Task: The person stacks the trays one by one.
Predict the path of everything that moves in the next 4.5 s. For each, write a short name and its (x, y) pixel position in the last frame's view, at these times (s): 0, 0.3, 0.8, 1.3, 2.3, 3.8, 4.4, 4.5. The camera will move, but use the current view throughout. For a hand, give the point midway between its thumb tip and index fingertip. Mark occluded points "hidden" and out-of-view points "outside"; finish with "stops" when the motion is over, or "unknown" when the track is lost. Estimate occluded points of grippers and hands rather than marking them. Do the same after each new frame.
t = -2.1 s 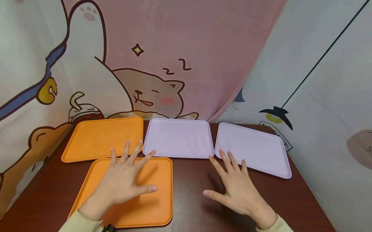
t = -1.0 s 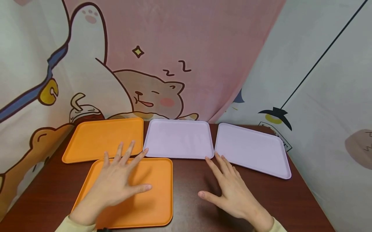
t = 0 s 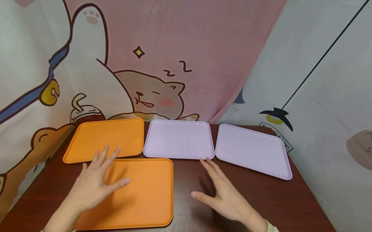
left hand: (128, 162) (120, 163) (105, 163) (94, 164) (89, 171) (91, 175) stops
right hand: (201, 175) (197, 176) (191, 178) (186, 181) (180, 187) (178, 188) (182, 186) (183, 186)

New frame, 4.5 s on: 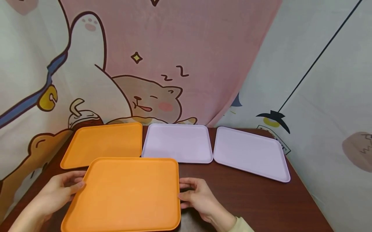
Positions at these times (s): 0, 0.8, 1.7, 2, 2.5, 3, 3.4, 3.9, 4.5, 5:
orange plastic tray: (127, 193) (139, 190) (154, 190) (158, 191) (165, 191) (172, 192) (175, 193) stops
left hand: (90, 178) (99, 175) (115, 175) (119, 175) (127, 175) (135, 177) (138, 178) (140, 179) stops
right hand: (181, 189) (192, 184) (206, 184) (210, 185) (216, 186) (222, 187) (225, 189) (224, 190) (224, 192) (224, 194)

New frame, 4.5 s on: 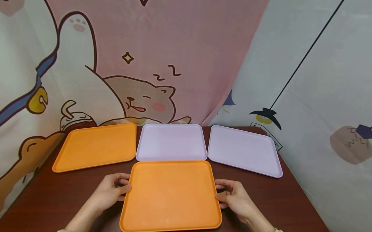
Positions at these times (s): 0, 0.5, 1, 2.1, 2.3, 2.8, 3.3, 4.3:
left hand: (135, 182) (135, 182) (135, 183) (131, 180) (130, 174) (135, 153) (141, 141) (145, 132)
right hand: (218, 190) (218, 191) (218, 191) (221, 188) (224, 183) (223, 162) (217, 148) (208, 135)

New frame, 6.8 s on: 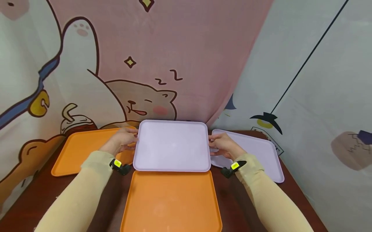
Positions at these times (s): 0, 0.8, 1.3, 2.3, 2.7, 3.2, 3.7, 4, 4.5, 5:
lavender plastic tray: (173, 145) (176, 148) (176, 153) (175, 169) (175, 173) (175, 176) (174, 182) (174, 183) (174, 186) (174, 189)
left hand: (143, 136) (142, 137) (140, 141) (135, 156) (134, 160) (134, 163) (133, 168) (134, 169) (134, 172) (134, 175)
right hand: (210, 141) (217, 142) (220, 146) (223, 160) (224, 165) (223, 168) (222, 173) (222, 174) (222, 177) (221, 180)

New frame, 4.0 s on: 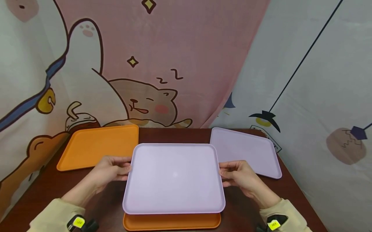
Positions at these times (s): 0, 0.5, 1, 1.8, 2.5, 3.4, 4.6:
lavender plastic tray: (174, 177) (175, 180) (174, 184) (173, 187) (173, 190) (172, 191) (172, 193)
left hand: (136, 164) (136, 167) (136, 170) (136, 174) (135, 176) (135, 178) (136, 181)
right hand: (221, 170) (221, 173) (220, 175) (218, 180) (218, 181) (216, 183) (217, 184)

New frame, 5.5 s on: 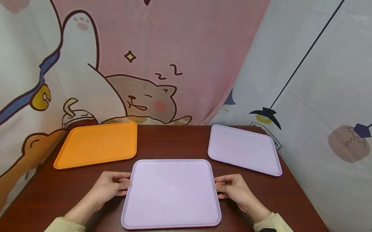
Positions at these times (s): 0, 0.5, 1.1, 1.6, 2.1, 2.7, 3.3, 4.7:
left hand: (135, 180) (131, 178) (125, 173) (137, 162) (175, 149) (201, 147) (212, 147) (213, 147)
right hand: (218, 184) (220, 181) (228, 175) (250, 169) (280, 165) (290, 166) (288, 166) (286, 166)

